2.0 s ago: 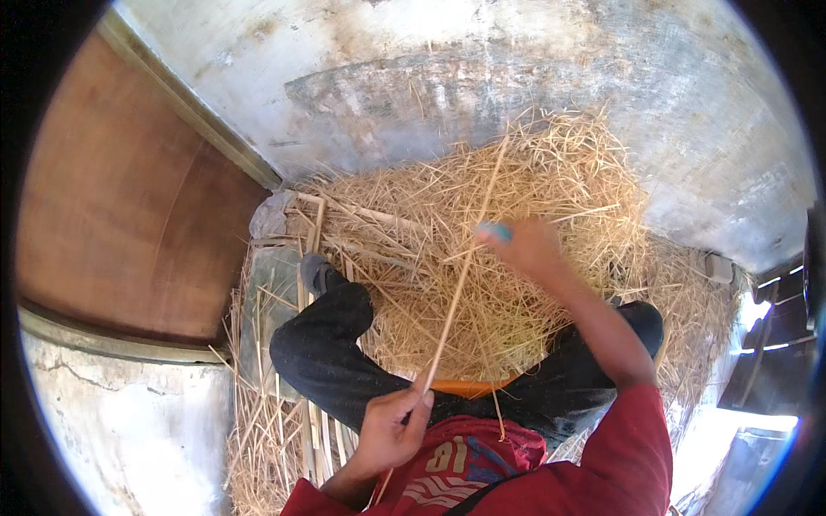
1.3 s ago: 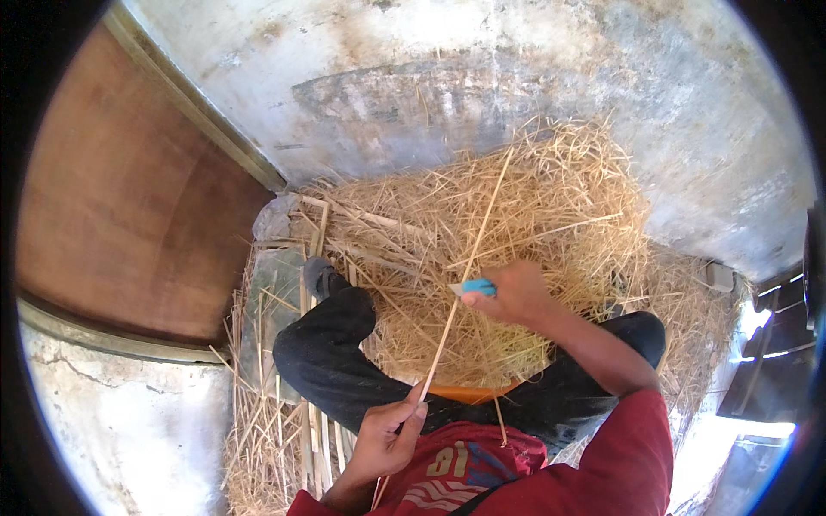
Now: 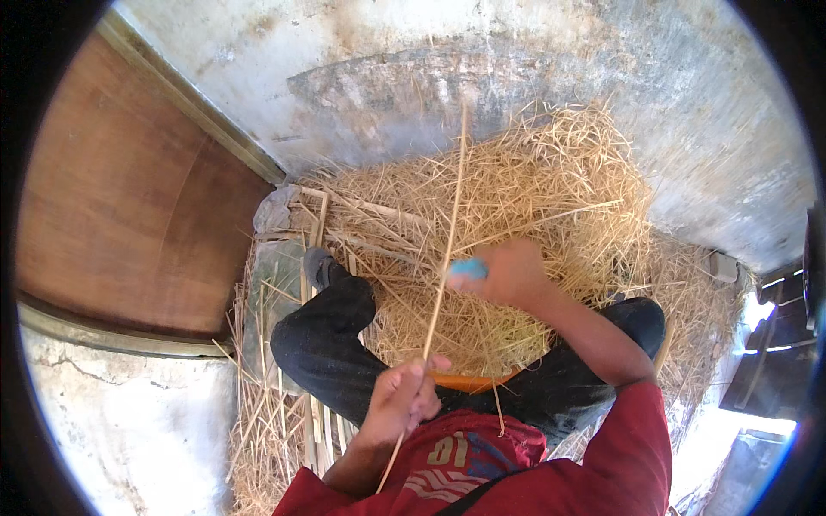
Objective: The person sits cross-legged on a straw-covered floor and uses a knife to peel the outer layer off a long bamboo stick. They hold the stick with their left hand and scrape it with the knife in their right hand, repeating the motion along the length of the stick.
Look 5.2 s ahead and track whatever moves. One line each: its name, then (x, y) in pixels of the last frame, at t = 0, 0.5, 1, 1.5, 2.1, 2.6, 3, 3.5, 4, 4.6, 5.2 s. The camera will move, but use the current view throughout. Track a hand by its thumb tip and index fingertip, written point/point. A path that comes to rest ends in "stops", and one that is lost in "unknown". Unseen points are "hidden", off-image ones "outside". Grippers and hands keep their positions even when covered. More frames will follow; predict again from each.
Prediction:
long thin bamboo stick: (440, 294) (435, 289) (436, 293) (465, 310) (427, 281) (440, 284) (443, 291) (485, 337) (435, 292) (466, 308) (510, 341)
blue utility knife: (472, 268) (462, 295) (476, 262) (526, 183) (469, 285) (471, 268) (482, 243) (605, 154) (466, 278) (534, 188) (601, 156)
left hand: (415, 367)/(447, 366) (413, 371)/(432, 362) (413, 374)/(432, 364) (425, 401)/(444, 391) (410, 343)/(427, 333) (422, 349)/(437, 338) (425, 355)/(438, 343) (447, 407)/(460, 396) (420, 350)/(432, 337) (442, 379)/(452, 362) (452, 435)/(466, 418)
right hand: (451, 287)/(488, 268) (444, 322)/(481, 294) (457, 280)/(490, 260) (502, 178)/(529, 203) (451, 305)/(492, 286) (452, 284)/(491, 261) (464, 264)/(500, 249) (586, 136)/(604, 167) (449, 294)/(485, 274) (511, 185)/(538, 208) (588, 136)/(596, 164)

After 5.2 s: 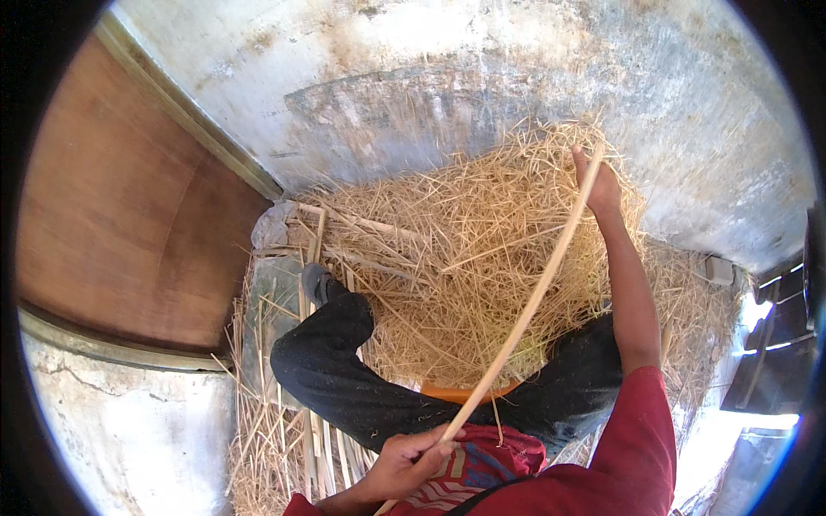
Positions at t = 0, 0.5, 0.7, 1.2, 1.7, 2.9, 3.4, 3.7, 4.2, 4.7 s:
long thin bamboo stick: (505, 353) (444, 297) (458, 293) (452, 305) (467, 315) (423, 303) (442, 310) (440, 308) (459, 327) (471, 339)
blue utility knife: (591, 169) (472, 310) (493, 259) (492, 252) (528, 195) (448, 311) (475, 274) (459, 310) (520, 204) (541, 187)
left hand: (451, 446)/(463, 430) (427, 358)/(435, 339) (442, 361)/(449, 340) (436, 370)/(445, 351) (434, 407)/(442, 391) (410, 360)/(416, 337) (425, 381)/(426, 355) (425, 387)/(424, 361) (430, 403)/(431, 377) (438, 419)/(442, 393)
right hand: (578, 150)/(586, 177) (458, 330)/(490, 302) (476, 272)/(507, 259) (472, 270)/(507, 255) (509, 197)/(539, 198) (437, 337)/(469, 306) (454, 296)/(485, 275) (448, 318)/(482, 298) (494, 212)/(522, 229) (513, 186)/(533, 203)

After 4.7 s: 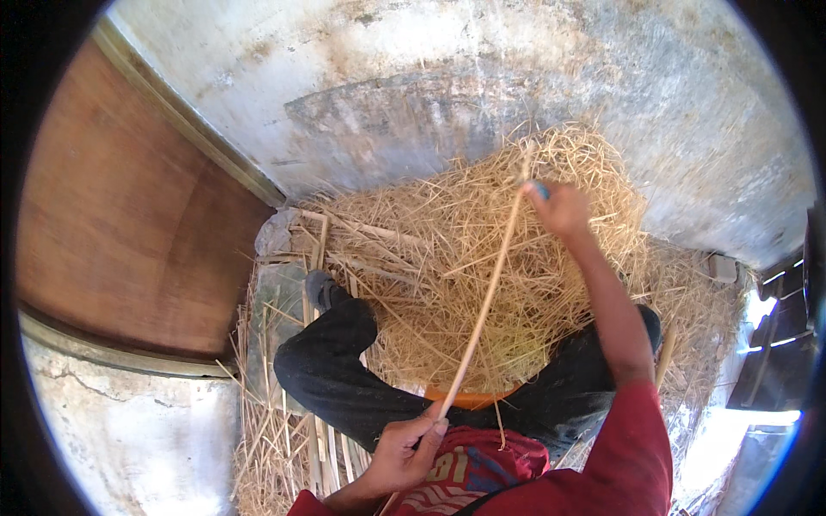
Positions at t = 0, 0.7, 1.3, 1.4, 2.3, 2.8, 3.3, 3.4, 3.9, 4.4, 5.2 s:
long thin bamboo stick: (472, 343) (430, 319) (439, 305) (438, 309) (442, 325) (434, 332) (448, 334) (445, 333) (423, 342) (439, 328) (452, 335)
blue utility knife: (541, 191) (517, 240) (464, 289) (463, 293) (475, 277) (466, 300) (512, 217) (510, 219) (580, 171) (490, 246) (535, 180)
left hand: (440, 422)/(444, 397) (414, 377)/(424, 359) (426, 362)/(436, 340) (426, 366)/(432, 343) (429, 389)/(428, 367) (427, 380)/(425, 356) (431, 393)/(430, 370) (430, 391)/(429, 367) (403, 415)/(405, 394) (422, 393)/(426, 368) (425, 416)/(424, 390)
right hand: (513, 190)/(534, 207) (497, 253)/(525, 246) (454, 298)/(483, 278) (446, 314)/(477, 291) (456, 295)/(488, 281) (452, 311)/(479, 297) (488, 225)/(518, 239) (486, 225)/(515, 234) (561, 156)/(576, 189) (465, 273)/(500, 266) (513, 173)/(542, 202)

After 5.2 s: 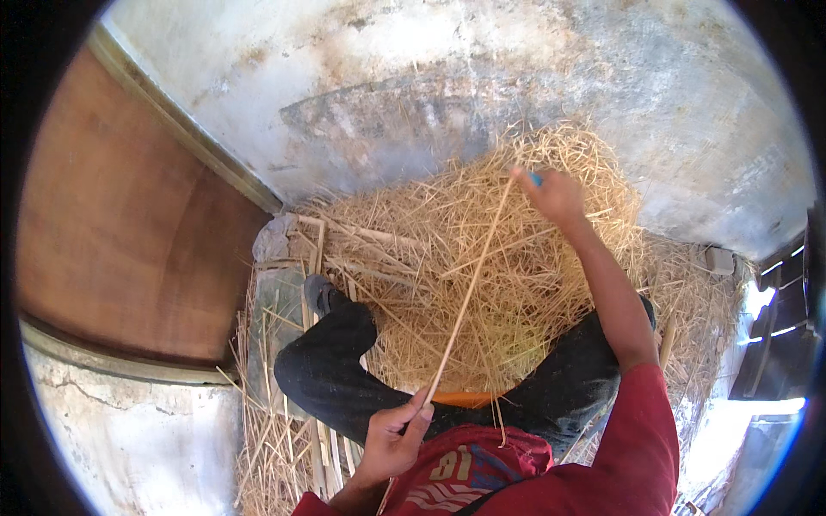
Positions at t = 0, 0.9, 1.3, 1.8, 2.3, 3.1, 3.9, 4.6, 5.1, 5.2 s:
long thin bamboo stick: (454, 333) (436, 318) (435, 323) (440, 330) (452, 338) (464, 361) (270, 223) (372, 200) (501, 218) (500, 224)
blue utility knife: (534, 178) (457, 313) (458, 311) (471, 282) (507, 220) (598, 157) (530, 201) (533, 224) (614, 174) (620, 174)
left hand: (428, 413)/(428, 388) (420, 381)/(428, 358) (425, 393)/(428, 369) (426, 404)/(425, 381) (429, 415)/(433, 391) (411, 422)/(419, 406) (232, 147)/(257, 116) (299, 202)/(308, 189) (499, 344)/(503, 333) (463, 354)/(461, 340)
right hand: (512, 171)/(542, 200) (443, 333)/(481, 311) (449, 315)/(485, 303) (458, 281)/(493, 275) (485, 225)/(514, 242) (572, 142)/(588, 169) (535, 204)/(531, 190) (506, 229)/(491, 231) (602, 148)/(586, 163) (610, 145)/(595, 160)

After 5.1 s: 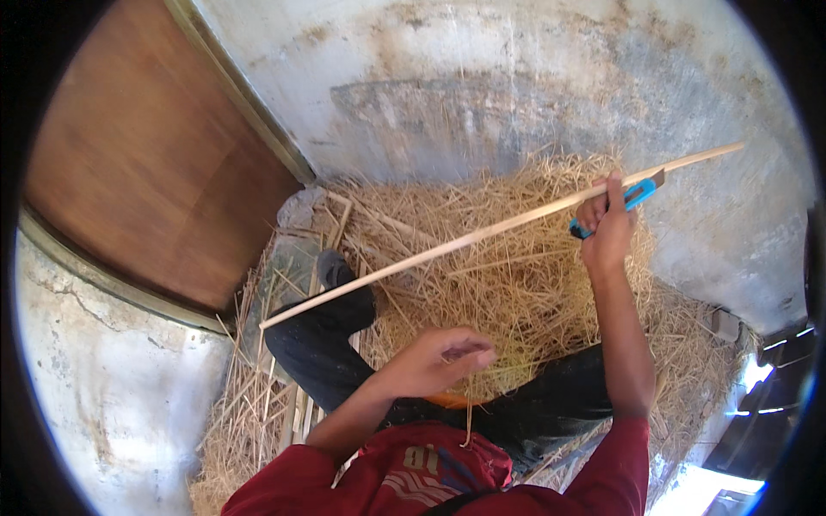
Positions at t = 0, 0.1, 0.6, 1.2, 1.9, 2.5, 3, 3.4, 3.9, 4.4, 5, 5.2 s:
long thin bamboo stick: (506, 224) (505, 230) (544, 256) (511, 307) (490, 352) (428, 417) (476, 341) (472, 345) (478, 350) (455, 346) (458, 330) (462, 329)
blue utility knife: (622, 203) (628, 204) (650, 196) (483, 387) (497, 376) (712, 280) (440, 412) (449, 400) (447, 411) (478, 347) (471, 394) (432, 409)
left hand: (477, 338)/(484, 330) (441, 339)/(442, 326) (383, 364)/(396, 371) (419, 402)/(443, 394) (403, 448)/(422, 434) (375, 457)/(388, 447) (394, 438)/(406, 421) (390, 443)/(399, 428) (394, 447)/(401, 432) (383, 452)/(391, 436) (377, 442)/(396, 441) (378, 441)/(391, 454)
right hand: (614, 176)/(596, 188) (623, 175)/(606, 187) (650, 161)/(633, 170) (464, 390)/(497, 375) (462, 389)/(509, 391) (700, 271)/(702, 283) (425, 419)/(470, 415) (431, 408)/(479, 400) (426, 423)/(473, 415) (481, 348)/(524, 340) (450, 404)/(485, 392) (418, 419)/(455, 405)

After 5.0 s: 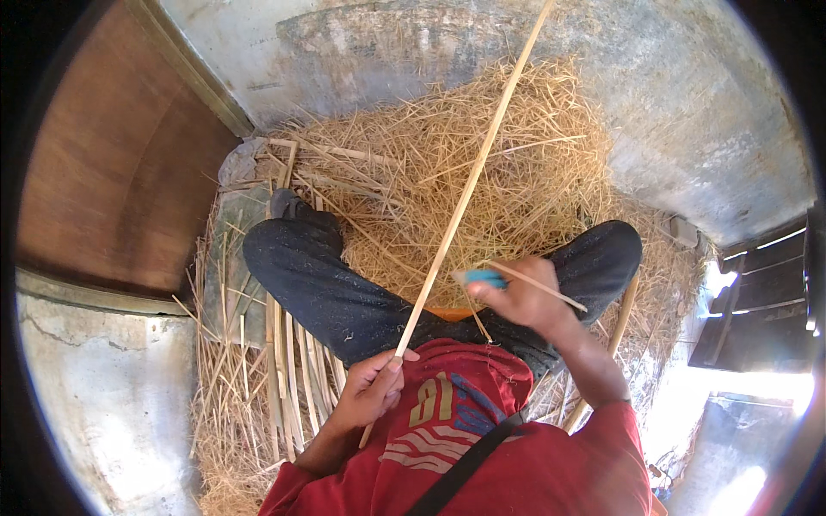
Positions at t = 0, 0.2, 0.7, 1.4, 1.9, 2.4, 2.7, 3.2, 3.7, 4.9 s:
long thin bamboo stick: (458, 214) (465, 209) (461, 213) (432, 193) (488, 213) (470, 221) (467, 227) (452, 187) (470, 192) (466, 192)
blue utility knife: (487, 279) (450, 305) (483, 221) (508, 202) (540, 132) (492, 222) (505, 201) (553, 191) (519, 183) (470, 251)
left hand: (397, 363)/(415, 358) (398, 361)/(415, 374) (402, 368)/(411, 384) (382, 352)/(393, 368) (397, 383)/(407, 396) (391, 374)/(400, 388) (392, 381)/(399, 392) (389, 360)/(400, 372) (417, 342)/(429, 352) (420, 326)/(427, 331)
right hand: (471, 292)/(497, 277) (438, 319)/(471, 296) (464, 238)/(510, 220) (497, 205)/(525, 203) (517, 135)/(546, 148) (465, 238)/(513, 230) (482, 208)/(528, 203) (557, 178)/(543, 205) (473, 182)/(470, 198) (447, 278)/(500, 249)

